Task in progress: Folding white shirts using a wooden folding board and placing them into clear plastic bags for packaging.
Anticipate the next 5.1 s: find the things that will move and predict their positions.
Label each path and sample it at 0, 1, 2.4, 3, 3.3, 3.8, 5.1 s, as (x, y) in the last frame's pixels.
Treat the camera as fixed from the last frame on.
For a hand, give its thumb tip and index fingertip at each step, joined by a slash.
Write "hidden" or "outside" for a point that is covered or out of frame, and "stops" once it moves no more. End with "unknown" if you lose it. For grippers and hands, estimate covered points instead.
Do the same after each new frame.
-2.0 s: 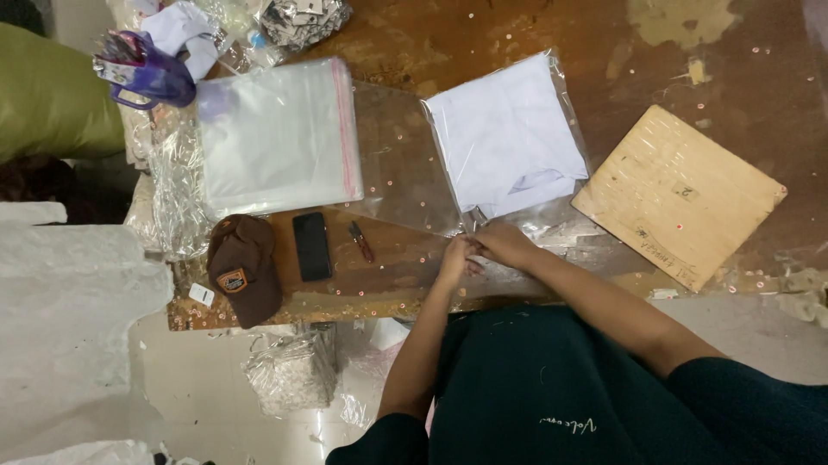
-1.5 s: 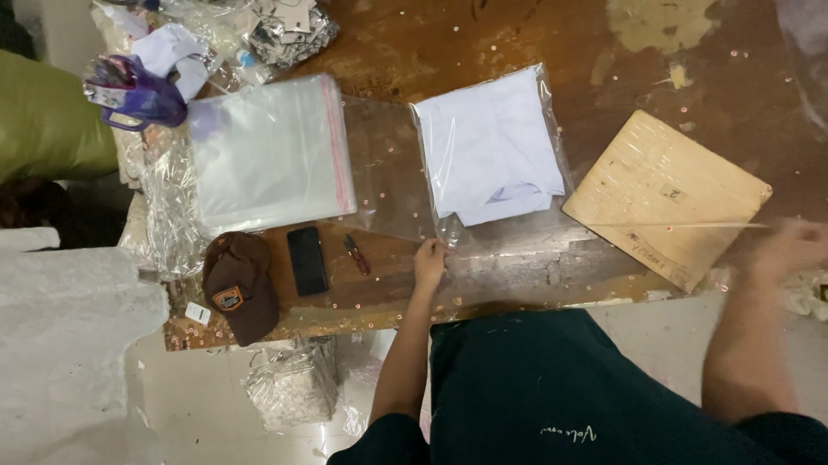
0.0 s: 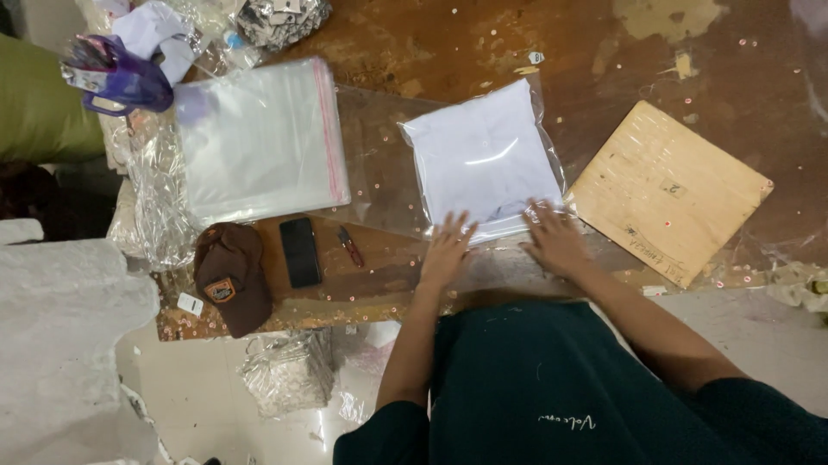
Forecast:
left hand: (477, 253)/(480, 222) (462, 230)/(454, 204) (583, 449)/(605, 441) outside outside outside (636, 432)/(628, 424)
right hand: (517, 243)/(520, 211) outside outside outside outside outside outside

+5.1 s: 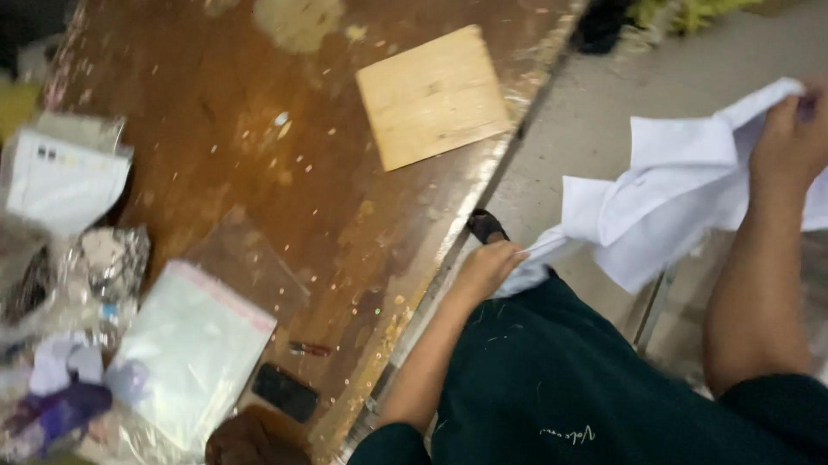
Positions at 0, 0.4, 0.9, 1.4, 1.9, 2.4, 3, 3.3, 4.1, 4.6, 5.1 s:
wooden folding board: (433, 97) (433, 97) (433, 97) (433, 97) (433, 97) (433, 97) (433, 97) (433, 97) (403, 4) (354, 204) (318, 262)
white collared shirt: (679, 187) (457, 115) (367, 172) (370, 173) (383, 170) (378, 169) (373, 168) (370, 164) (363, 171) stops
left hand: (525, 258)/(522, 260) (422, 253)/(436, 249) (357, 292)/(338, 291) (348, 236)/(327, 233) (361, 233)/(336, 227) (361, 232)/(338, 227) (377, 252)/(355, 248) (380, 254)/(358, 249) (394, 273)/(370, 272) (323, 322)/(322, 315) (339, 320)/(333, 323)
right hand: (788, 102)/(784, 94) (337, 71)/(323, 64) (371, 179)/(365, 158) (375, 142)/(375, 123) (413, 56)/(415, 58) (489, 71)/(495, 47) (454, 82)/(446, 63) (482, 41)/(496, 15) (411, 54)/(414, 34) (332, 148)/(333, 138) (354, 231)/(345, 222)

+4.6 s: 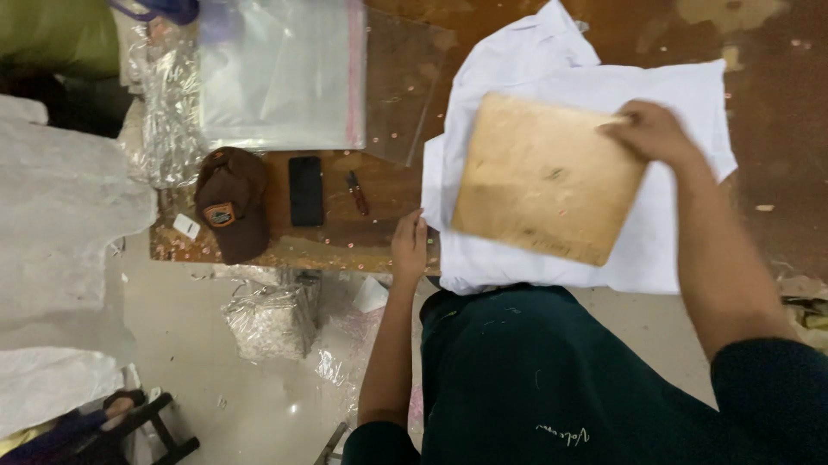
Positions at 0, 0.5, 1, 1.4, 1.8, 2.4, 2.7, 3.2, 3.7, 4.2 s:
wooden folding board: (550, 178) (479, 185) (496, 175) (506, 157) stops
white collared shirt: (582, 161) (582, 161) (582, 161) (582, 161) (599, 178) (614, 165) (608, 166) (607, 160) (588, 138) (592, 134)
left hand: (421, 220)/(421, 209) (418, 221)/(408, 213) (427, 219)/(418, 216) (435, 278)/(430, 285) (494, 278)/(477, 274) (471, 197)/(480, 187) (523, 246)/(526, 225) (516, 225)/(525, 215) (490, 79)/(485, 60) (514, 33)/(513, 30)
right hand: (609, 125)/(616, 116) (519, 193)/(524, 177) (646, 292)/(671, 282) (644, 297)/(636, 300) (661, 280)/(631, 268) (657, 243)/(677, 232) (561, 258)/(573, 232) (672, 239)/(698, 219) (669, 99)/(682, 76) (676, 82)/(681, 74)

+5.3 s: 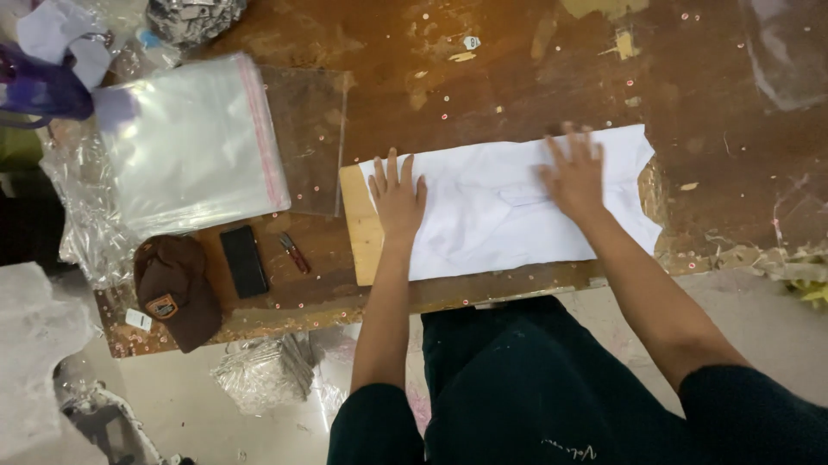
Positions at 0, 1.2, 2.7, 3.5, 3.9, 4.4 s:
wooden folding board: (361, 226) (361, 226) (468, 296) (456, 291) (474, 273) (474, 273)
white collared shirt: (511, 207) (491, 198) (447, 207) (449, 196) (453, 205) (452, 206)
left hand: (419, 180)/(411, 157) (555, 262)/(559, 223) (405, 298)/(412, 285) (403, 251)/(399, 247) (402, 189)/(389, 162) (407, 183)/(391, 158)
right hand: (550, 163)/(553, 136) (536, 116)/(519, 105) (509, 209)/(497, 191) (490, 189)/(504, 185) (410, 178)/(411, 147) (439, 157)/(450, 128)

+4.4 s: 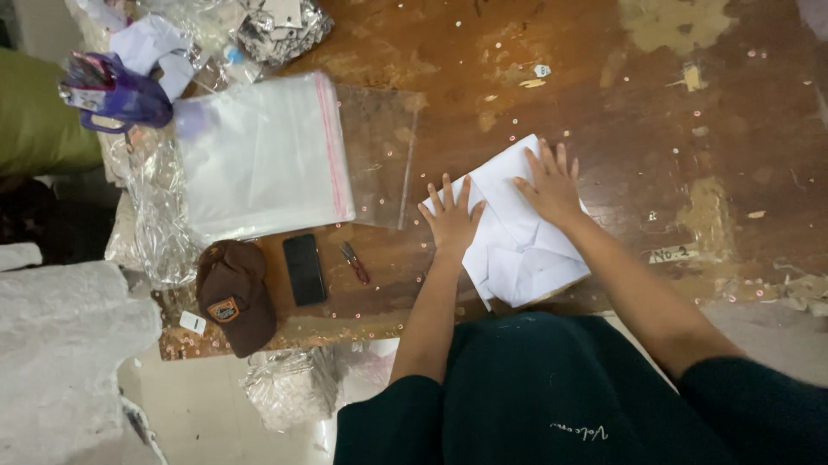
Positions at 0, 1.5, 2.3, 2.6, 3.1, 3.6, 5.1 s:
wooden folding board: (559, 291) (713, 207) (701, 130) stops
white collared shirt: (510, 226) (525, 221) (525, 225) (525, 228) (519, 227) (520, 213) (548, 272)
clear plastic bag: (379, 158) (379, 158) (379, 158) (379, 158) (379, 158) (379, 158) (465, 195)
left hand: (484, 202)/(468, 177) (537, 273)/(533, 248) (509, 306)/(513, 293) (502, 284)/(472, 284) (489, 256)/(471, 237) (447, 218)/(440, 213) (509, 239)/(530, 233)
right hand: (517, 178)/(527, 151) (731, 289)/(735, 281) (608, 237)/(611, 230) (582, 212)/(591, 202) (550, 230)/(564, 204) (513, 228)/(527, 225) (574, 302)/(565, 287)

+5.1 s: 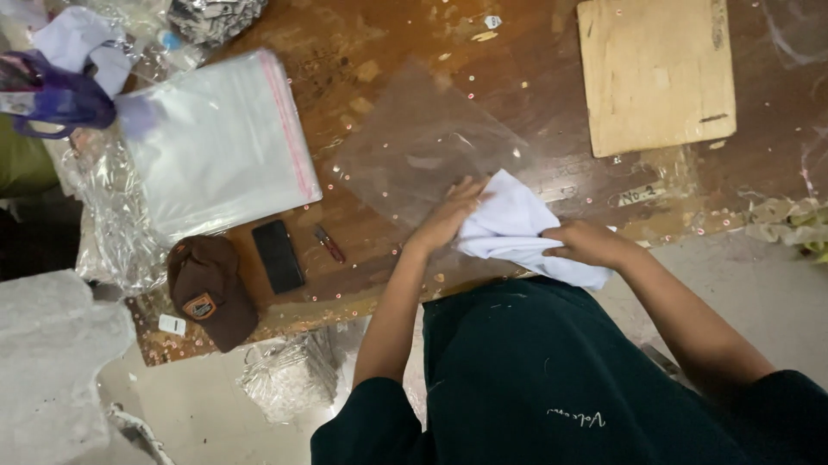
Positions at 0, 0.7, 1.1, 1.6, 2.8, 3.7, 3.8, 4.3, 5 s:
white collared shirt: (520, 230) (486, 149) (489, 167) (489, 163) (462, 135) (451, 145) (452, 146) (453, 146) (459, 163)
clear plastic bag: (427, 161) (492, 164) (493, 169) (490, 170) (465, 146) (457, 153) (457, 151) (458, 159) (460, 163)
thin adhesive backing strip: hidden hidden hidden hidden hidden (467, 247) (554, 220) hidden hidden
left hand: (475, 200)/(497, 192) (571, 278)/(588, 253) (458, 229)/(431, 216) (495, 212)/(483, 204) (439, 242)/(433, 236) (429, 243)/(441, 246) (422, 245)/(434, 250) (419, 262)/(426, 243) (414, 235)/(412, 237)
right hand: (548, 256)/(539, 242) (497, 195)/(502, 179) (491, 237)/(491, 195) (524, 208)/(531, 186) (513, 245)/(519, 220) (511, 263)/(510, 255) (613, 227)/(607, 221) (569, 209)/(562, 194) (538, 194)/(543, 197)

